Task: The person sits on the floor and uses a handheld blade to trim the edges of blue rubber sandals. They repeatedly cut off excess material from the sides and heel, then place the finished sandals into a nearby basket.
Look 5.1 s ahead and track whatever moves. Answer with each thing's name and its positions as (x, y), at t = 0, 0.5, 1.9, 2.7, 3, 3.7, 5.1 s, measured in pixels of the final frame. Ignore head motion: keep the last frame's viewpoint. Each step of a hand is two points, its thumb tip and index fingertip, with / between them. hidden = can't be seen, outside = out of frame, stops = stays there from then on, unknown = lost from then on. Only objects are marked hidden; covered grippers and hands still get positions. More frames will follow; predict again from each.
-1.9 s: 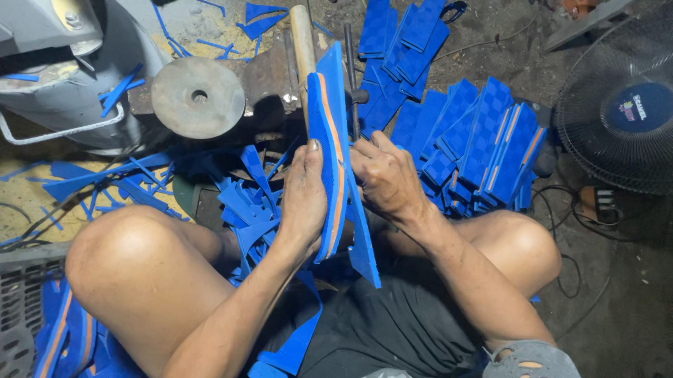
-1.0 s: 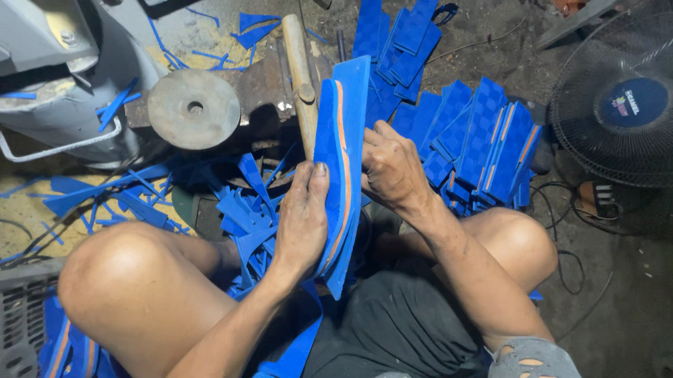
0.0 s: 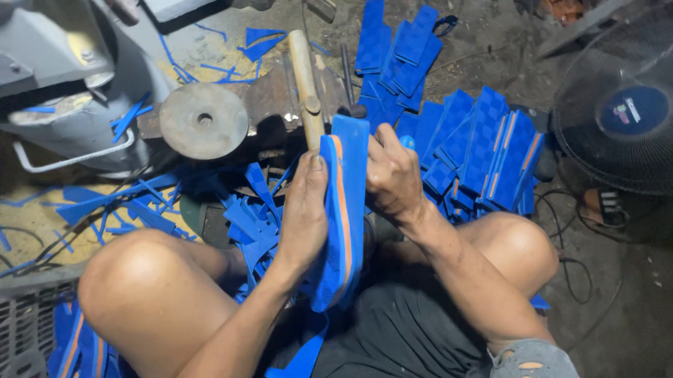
blue rubber sandal sole with orange stripe: (340, 215) (338, 226) (338, 223) (276, 204) (276, 191) (267, 151) (323, 172)
small knife with blue handle: (406, 143) (399, 142) hidden (356, 189) (340, 197) (345, 196) (343, 155)
left hand: (316, 159)/(338, 160) (311, 169)/(332, 181) (335, 190)/(342, 192) (217, 146)/(256, 153) (201, 145)/(217, 130) (248, 133)/(252, 123) (304, 185)/(312, 196)
right hand: (352, 164)/(359, 162) (341, 167)/(343, 158) (352, 199)/(359, 185) (332, 204)/(328, 201) (312, 216)/(312, 204) (315, 220)/(315, 196) (347, 153)/(350, 150)

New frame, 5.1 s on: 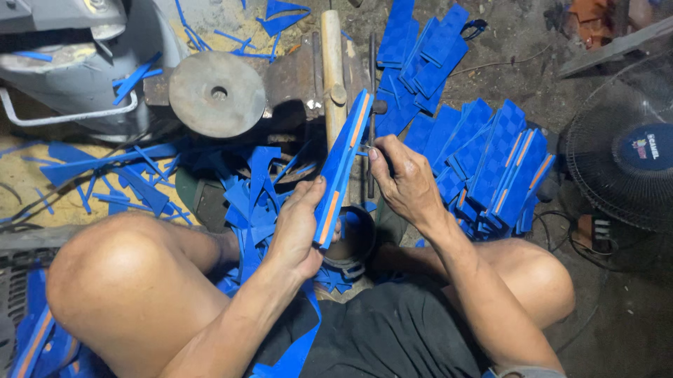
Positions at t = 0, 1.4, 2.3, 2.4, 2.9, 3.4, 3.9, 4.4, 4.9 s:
blue rubber sandal sole with orange stripe: (342, 168) (343, 168) (363, 154) (362, 154) (360, 150) (374, 141) (391, 141) (336, 109) (347, 140)
small knife with blue handle: (366, 153) hidden hidden hidden (373, 220) (385, 241) (406, 250) (423, 240) (405, 160)
left hand: (320, 179)/(326, 192) (316, 181)/(329, 186) (327, 173)/(341, 185) (327, 169)/(340, 180) (319, 168)/(337, 175) (323, 162)/(343, 163) (331, 162)/(346, 159) (294, 137)/(311, 135) (328, 137)/(342, 147)
right hand: (371, 152)/(374, 148) (359, 153)/(363, 158) (374, 147)/(364, 145) (376, 148)/(365, 146) (362, 159)/(346, 162) (354, 184)/(357, 209) (364, 201)/(370, 221) (391, 189)/(392, 209) (387, 159)/(390, 148)

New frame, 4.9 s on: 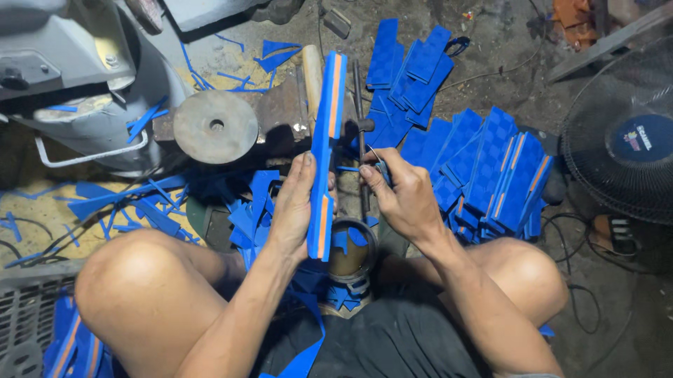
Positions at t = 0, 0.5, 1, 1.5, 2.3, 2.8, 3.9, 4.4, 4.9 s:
blue rubber sandal sole with orange stripe: (326, 155) (345, 195) (292, 148) (306, 163) (333, 197) (333, 196) (336, 192) (345, 182) (358, 181)
small knife with blue handle: (382, 169) (418, 143) (400, 166) (395, 181) (352, 160) (353, 160) hidden (370, 241) (387, 258)
left hand: (308, 154)/(323, 162) (329, 188)/(354, 182) (234, 152)/(291, 137) (287, 163)/(307, 158) (315, 190)/(328, 198) (315, 190)/(329, 198) (316, 185)/(331, 197) (319, 172)/(339, 178) (326, 178)/(345, 175)
right hand: (365, 169)/(368, 159) (402, 124)/(394, 106) (387, 142)/(386, 134) (373, 181)/(378, 183) (355, 159)/(355, 158) (354, 159)/(356, 159) (352, 172)/(344, 165) (352, 186)/(341, 200) (353, 210)/(355, 229)

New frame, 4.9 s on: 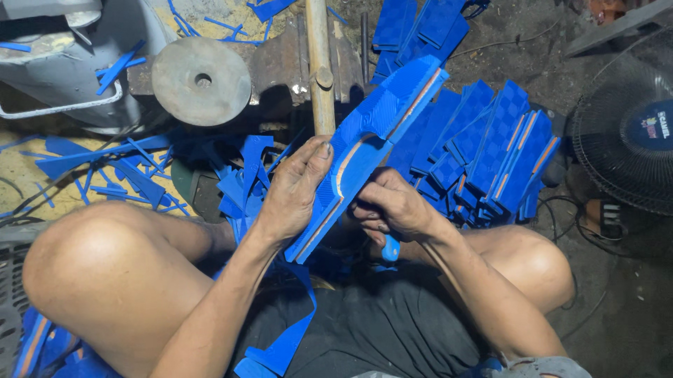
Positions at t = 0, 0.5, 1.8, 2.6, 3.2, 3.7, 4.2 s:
blue rubber sandal sole with orange stripe: (363, 155) (375, 159) (292, 99) (277, 162) (312, 184) (316, 192) (327, 205)
small knife with blue handle: (388, 240) (401, 250) (422, 245) (344, 170) (340, 159) (341, 156) hidden
left hand: (328, 151)/(349, 148) (333, 162)/(344, 144) (252, 105)/(265, 100) (250, 113)/(260, 120) (301, 139)/(310, 128) (307, 145)/(315, 133) (321, 154)/(330, 144)
right hand: (355, 186)/(355, 207) (357, 208)/(359, 223) (381, 210)/(383, 229) (332, 180)/(327, 160) (341, 165)/(338, 134) (345, 160)/(345, 139) (348, 146)/(360, 127)

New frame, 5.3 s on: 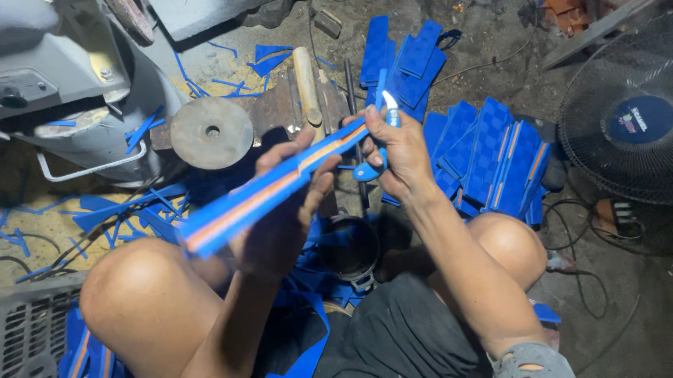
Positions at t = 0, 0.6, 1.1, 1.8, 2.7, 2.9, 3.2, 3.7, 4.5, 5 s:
blue rubber sandal sole with orange stripe: (284, 184) (218, 134) (232, 144) (260, 151) (306, 196) (304, 197) (306, 202) (320, 218) (337, 247) (232, 142)
small knife with blue handle: (383, 142) (348, 192) (316, 228) hidden (335, 188) (325, 196) (323, 191) (339, 159) (360, 114) (381, 128)
left hand: (263, 165)/(292, 142) (198, 158)/(213, 144) (212, 156)/(222, 146) (245, 160)/(246, 142) (279, 163)/(293, 159) (276, 164)/(292, 151) (279, 167)/(297, 160) (300, 181)/(317, 171) (328, 204)/(343, 196) (202, 168)/(268, 150)
right hand: (372, 107)/(363, 118) (332, 187)/(327, 164) (327, 231)/(305, 209) (308, 225)/(314, 207) (337, 193)/(330, 177) (323, 195)/(325, 184) (319, 190)/(330, 185) (326, 169)/(339, 163) (356, 119)/(357, 108) (352, 131)/(343, 127)

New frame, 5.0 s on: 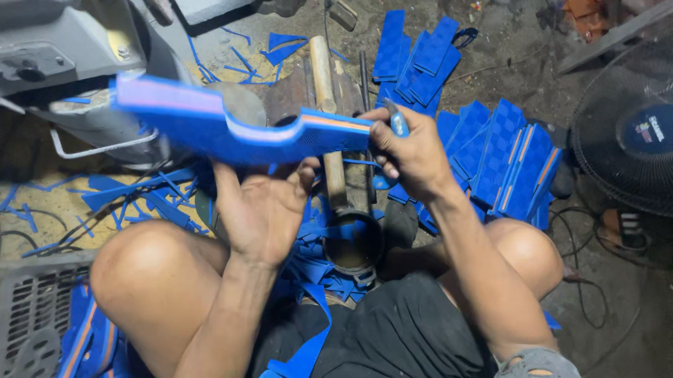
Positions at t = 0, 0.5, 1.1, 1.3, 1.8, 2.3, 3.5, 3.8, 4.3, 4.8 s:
blue rubber sandal sole with orange stripe: (247, 128) (242, 128) (253, 141) (268, 143) (294, 152) (297, 150) (54, 353) (54, 353) (54, 353) hidden
small knife with blue handle: (397, 122) (328, 228) (325, 228) (331, 217) (346, 189) (361, 161) (393, 151) (415, 145) (477, 138) (536, 155)
long blue rubber offcut strip: (306, 353) (306, 353) (306, 353) (306, 353) (306, 353) (306, 353) (306, 353) (306, 353) (337, 309) (438, 228)
left hand: (217, 152)/(283, 137) (217, 141)/(251, 131) (226, 148)/(260, 149) (238, 150)/(269, 162) (273, 161)/(301, 167) (278, 153)/(303, 158) (164, 355)/(125, 344) outside/(231, 357) (320, 363)/(332, 332) (563, 344)/(543, 336)
right hand: (368, 122)/(359, 119) (329, 237)/(314, 215) (334, 223)/(322, 209) (324, 218)/(324, 203) (325, 189)/(331, 181) (365, 165)/(355, 156) (386, 159)/(370, 157) (404, 149)/(394, 146) (468, 143)/(452, 140) (527, 153)/(511, 148)

